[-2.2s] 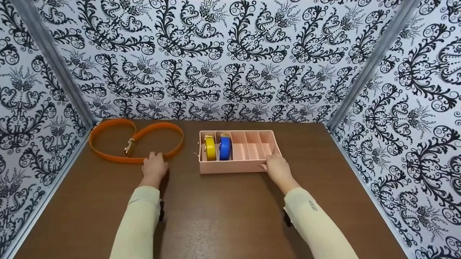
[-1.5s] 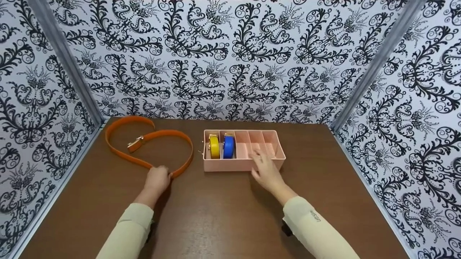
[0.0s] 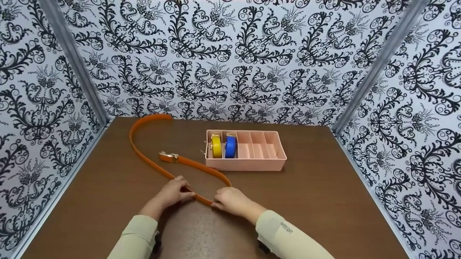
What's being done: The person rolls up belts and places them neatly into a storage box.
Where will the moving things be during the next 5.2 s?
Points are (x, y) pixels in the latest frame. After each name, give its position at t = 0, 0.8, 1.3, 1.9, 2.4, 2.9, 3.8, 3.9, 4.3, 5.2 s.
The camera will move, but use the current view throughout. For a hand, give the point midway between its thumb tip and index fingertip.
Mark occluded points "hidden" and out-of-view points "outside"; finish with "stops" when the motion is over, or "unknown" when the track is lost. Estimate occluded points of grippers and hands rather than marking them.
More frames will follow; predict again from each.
orange belt with metal buckle: (202, 199) (219, 193) (242, 189) (246, 177) (249, 170) (259, 183) (289, 197) (289, 197) (295, 191) (289, 185)
left hand: (195, 195) (190, 187) (185, 186) (156, 182) (164, 185) unknown
right hand: (215, 206) (254, 206) (291, 201) (305, 185) (301, 184) (265, 185) (233, 199) (235, 200) (241, 195) (240, 193)

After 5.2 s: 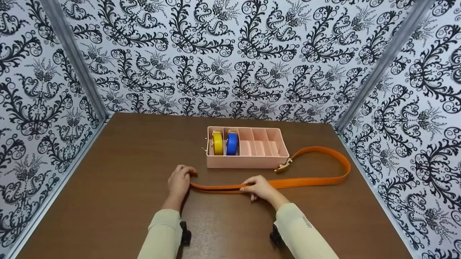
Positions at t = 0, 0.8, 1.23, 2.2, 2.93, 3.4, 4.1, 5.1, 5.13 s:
left hand: (192, 175) (192, 174) (198, 178) (190, 179) (201, 182) (206, 187) (212, 186) stops

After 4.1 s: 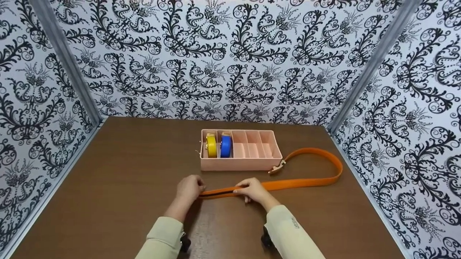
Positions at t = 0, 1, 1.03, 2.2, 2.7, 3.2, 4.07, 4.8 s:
orange belt with metal buckle: (292, 184) (291, 183) (292, 183) (291, 183) (292, 183) (289, 183) (286, 175) (285, 180)
left hand: (206, 188) (206, 185) (206, 185) (217, 192) (216, 188) stops
right hand: (235, 192) (235, 191) (235, 191) (235, 192) (235, 192) (231, 190) (218, 192) (217, 195)

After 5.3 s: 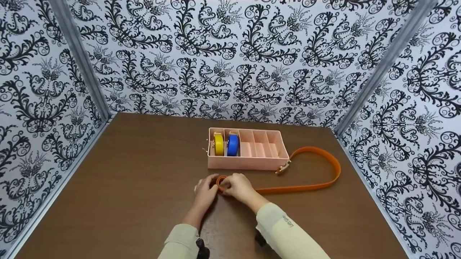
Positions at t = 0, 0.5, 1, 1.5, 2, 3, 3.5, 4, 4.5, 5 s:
right hand: (223, 191) (221, 192) (227, 199) (224, 198) (222, 202) (225, 198) stops

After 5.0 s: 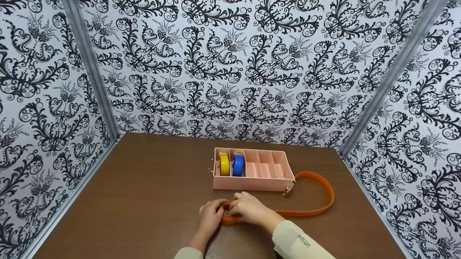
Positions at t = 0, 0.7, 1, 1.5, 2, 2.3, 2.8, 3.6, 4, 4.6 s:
orange belt with metal buckle: (292, 214) (292, 215) (301, 225) (290, 214) (289, 220) (304, 232) (308, 228) (327, 223) (231, 219) (226, 216)

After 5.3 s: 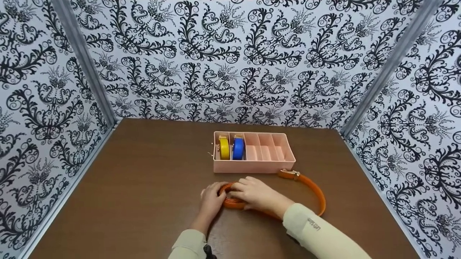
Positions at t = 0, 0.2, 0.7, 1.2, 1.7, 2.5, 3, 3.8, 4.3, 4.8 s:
orange belt with metal buckle: (232, 202) (232, 202) (229, 201) (230, 201) (231, 201) (224, 192) (231, 197) (228, 195) (230, 197) (232, 198)

